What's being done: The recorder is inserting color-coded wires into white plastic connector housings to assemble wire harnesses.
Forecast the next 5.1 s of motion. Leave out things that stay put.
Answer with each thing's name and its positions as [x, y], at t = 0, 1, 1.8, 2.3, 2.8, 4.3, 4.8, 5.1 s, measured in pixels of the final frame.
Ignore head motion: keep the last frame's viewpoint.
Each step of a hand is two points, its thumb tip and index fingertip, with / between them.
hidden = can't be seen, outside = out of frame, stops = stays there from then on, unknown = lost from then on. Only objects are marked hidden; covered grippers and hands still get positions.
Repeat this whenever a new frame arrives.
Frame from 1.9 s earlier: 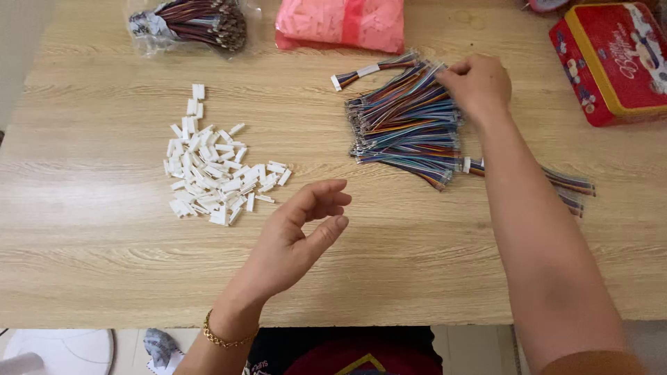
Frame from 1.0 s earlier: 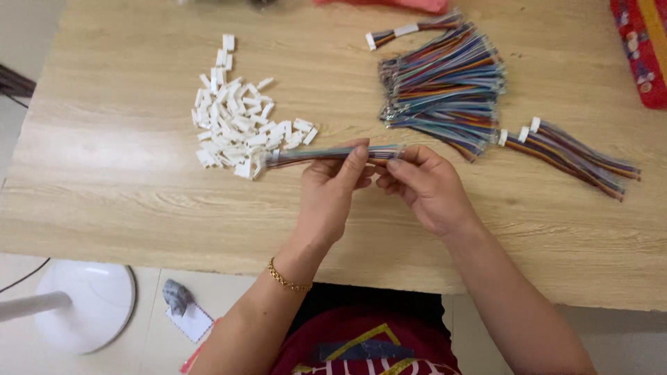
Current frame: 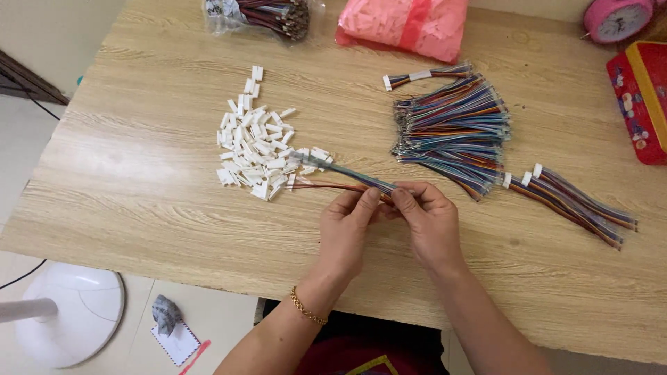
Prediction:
bundle of multicolored wires: [356, 179] [376, 181] [397, 194] [390, 195] [391, 191] [388, 196] stops
left hand: [373, 191]/[381, 189] [340, 171]/[350, 169] [373, 184]/[378, 183] [381, 190]/[386, 183] [381, 193]/[386, 194] [378, 195]/[380, 193] [373, 191]/[380, 194] [375, 197]/[378, 190]
right hand: [400, 193]/[395, 188] [428, 192]/[426, 187] [385, 195]/[382, 183] [388, 199]/[380, 195] [389, 203]/[382, 202] [391, 204]/[384, 202] [390, 202]/[385, 207] [391, 202]/[388, 209]

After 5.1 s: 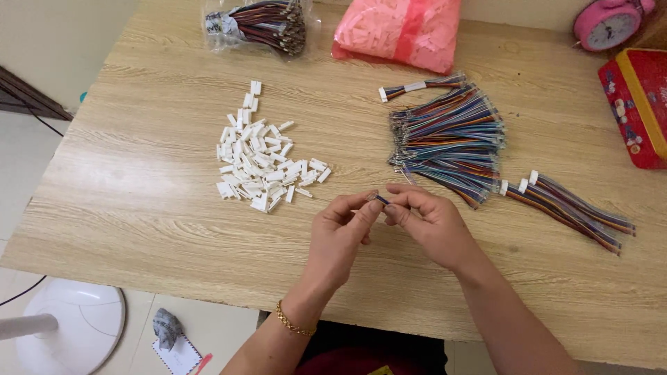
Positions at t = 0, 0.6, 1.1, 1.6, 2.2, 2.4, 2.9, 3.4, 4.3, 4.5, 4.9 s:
bundle of multicolored wires: [387, 204] [376, 214] [370, 195] [374, 198] [377, 209] [376, 212] [376, 217] [377, 216] [381, 203] [379, 207] [376, 213]
white plastic connector housing: hidden hidden hidden hidden [354, 200] [356, 203] [357, 207] [358, 206] [368, 206] [364, 206] [357, 205]
left hand: [374, 206]/[377, 199] [364, 204]/[368, 210] [332, 185]/[324, 182] [328, 174]/[325, 178] [345, 200]/[357, 186] [348, 203]/[359, 189] [350, 207]/[360, 194] [351, 208]/[360, 194] [365, 219]/[372, 190] [354, 214]/[363, 193] [349, 207]/[358, 188]
right hand: [390, 211]/[388, 217] [378, 218]/[369, 214] [374, 199]/[371, 202] [376, 203]/[377, 212] [382, 215]/[385, 219] [379, 220]/[386, 223] [381, 224]/[388, 224] [381, 223]/[388, 221] [385, 209]/[382, 217] [383, 213]/[379, 218] [381, 219]/[383, 225]

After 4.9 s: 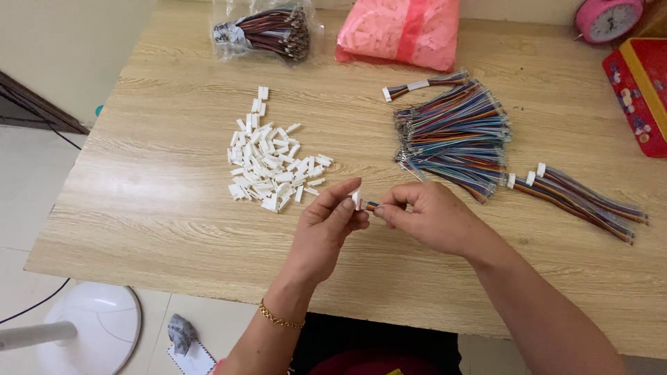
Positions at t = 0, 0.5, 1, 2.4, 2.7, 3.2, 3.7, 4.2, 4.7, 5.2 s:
left hand: [349, 202]/[357, 184] [352, 204]/[361, 186] [355, 207]/[362, 187] [353, 207]/[359, 187] [353, 208]/[358, 190] [352, 207]/[358, 191] [354, 208]/[360, 192] [358, 209]/[365, 198] [356, 206]/[363, 197] [359, 207]/[368, 202]

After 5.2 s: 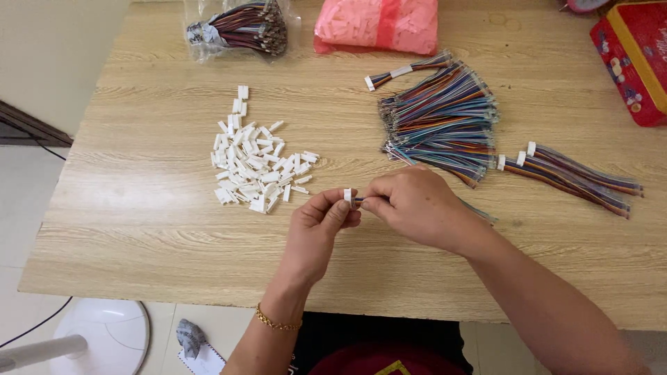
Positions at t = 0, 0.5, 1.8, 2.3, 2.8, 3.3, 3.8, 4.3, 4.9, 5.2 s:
bundle of multicolored wires: [365, 199] [360, 201] [363, 202] [363, 202] [363, 207] [362, 204] [359, 204] [376, 190] [382, 188] [385, 206]
white plastic connector housing: [347, 196] [348, 193] [352, 196] [354, 196] [355, 201] [353, 199] [348, 197] [319, 189] [317, 193] hidden
left hand: [346, 202]/[354, 195] [346, 200]/[353, 193] [349, 202]/[356, 196] [352, 202]/[359, 197] [354, 208]/[362, 205] [352, 207]/[359, 200] [344, 205]/[353, 198] [317, 195]/[324, 188] [307, 194]/[280, 167] [368, 198]/[362, 176]
right hand: [365, 206]/[372, 205] [362, 210]/[373, 206] [368, 203]/[371, 207] [364, 208]/[365, 206] [361, 212]/[363, 210] [364, 206]/[371, 209] [361, 210]/[365, 212] [394, 194]/[394, 176] [404, 183]/[407, 187] [390, 200]/[392, 197]

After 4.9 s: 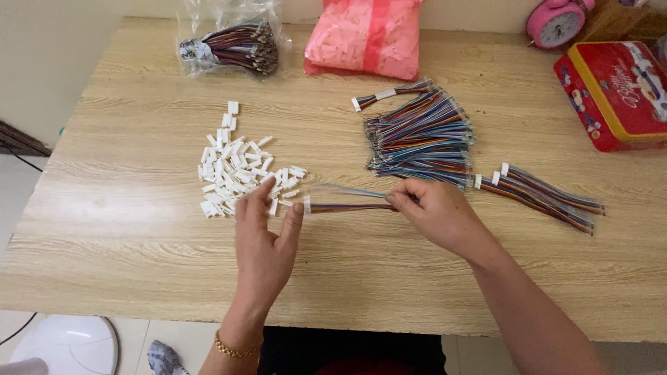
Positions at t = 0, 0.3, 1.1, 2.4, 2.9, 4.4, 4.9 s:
bundle of multicolored wires: [370, 202] [373, 219] [374, 228] [383, 235] [388, 239] [361, 223] [363, 223]
white plastic connector housing: [306, 205] hidden hidden [336, 246] [344, 245] [345, 221] [346, 221]
left hand: [298, 205]/[272, 179] [357, 211]/[352, 190] [367, 227]/[364, 223] [351, 218]/[348, 220] [350, 219]/[345, 217] [337, 217]/[345, 217] [339, 219]/[347, 219]
right hand: [391, 198]/[393, 201] [378, 213]/[379, 211] [376, 218]/[379, 219] [360, 218]/[361, 211] [370, 221]/[373, 217] stops

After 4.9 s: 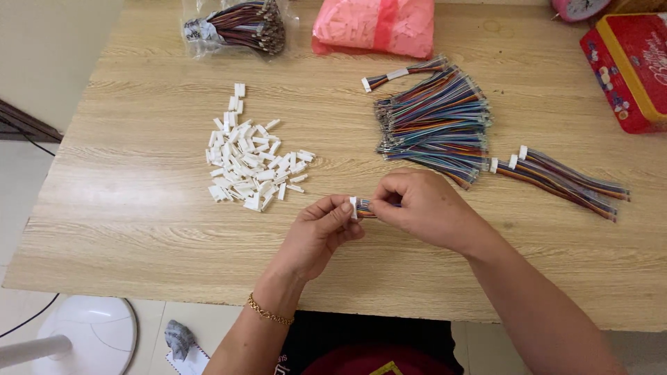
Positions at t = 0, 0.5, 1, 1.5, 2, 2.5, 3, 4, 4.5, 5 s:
bundle of multicolored wires: [370, 209] [367, 208] [367, 207] [369, 207] [385, 216] [405, 220] [404, 223] [411, 206] [479, 176] [565, 163]
white plastic connector housing: [353, 207] [351, 206] [352, 206] [352, 204] [365, 209] [383, 208] [358, 205] [361, 198] [426, 167] [508, 147]
left hand: [346, 206]/[354, 205] [344, 202]/[356, 203] [347, 205]/[357, 205] [346, 204]/[356, 201] [361, 213]/[372, 208] [378, 214]/[391, 207] [354, 213]/[365, 205] [361, 200]/[369, 196] [366, 171]/[367, 155] [400, 110]/[387, 82]
right hand: [374, 208]/[381, 207] [371, 205]/[374, 205] [373, 206]/[377, 204] [373, 202]/[380, 206] [387, 212]/[392, 216] [409, 215]/[412, 216] [374, 214]/[383, 211] [375, 199]/[379, 195] [437, 164]/[440, 166] [518, 113]/[522, 107]

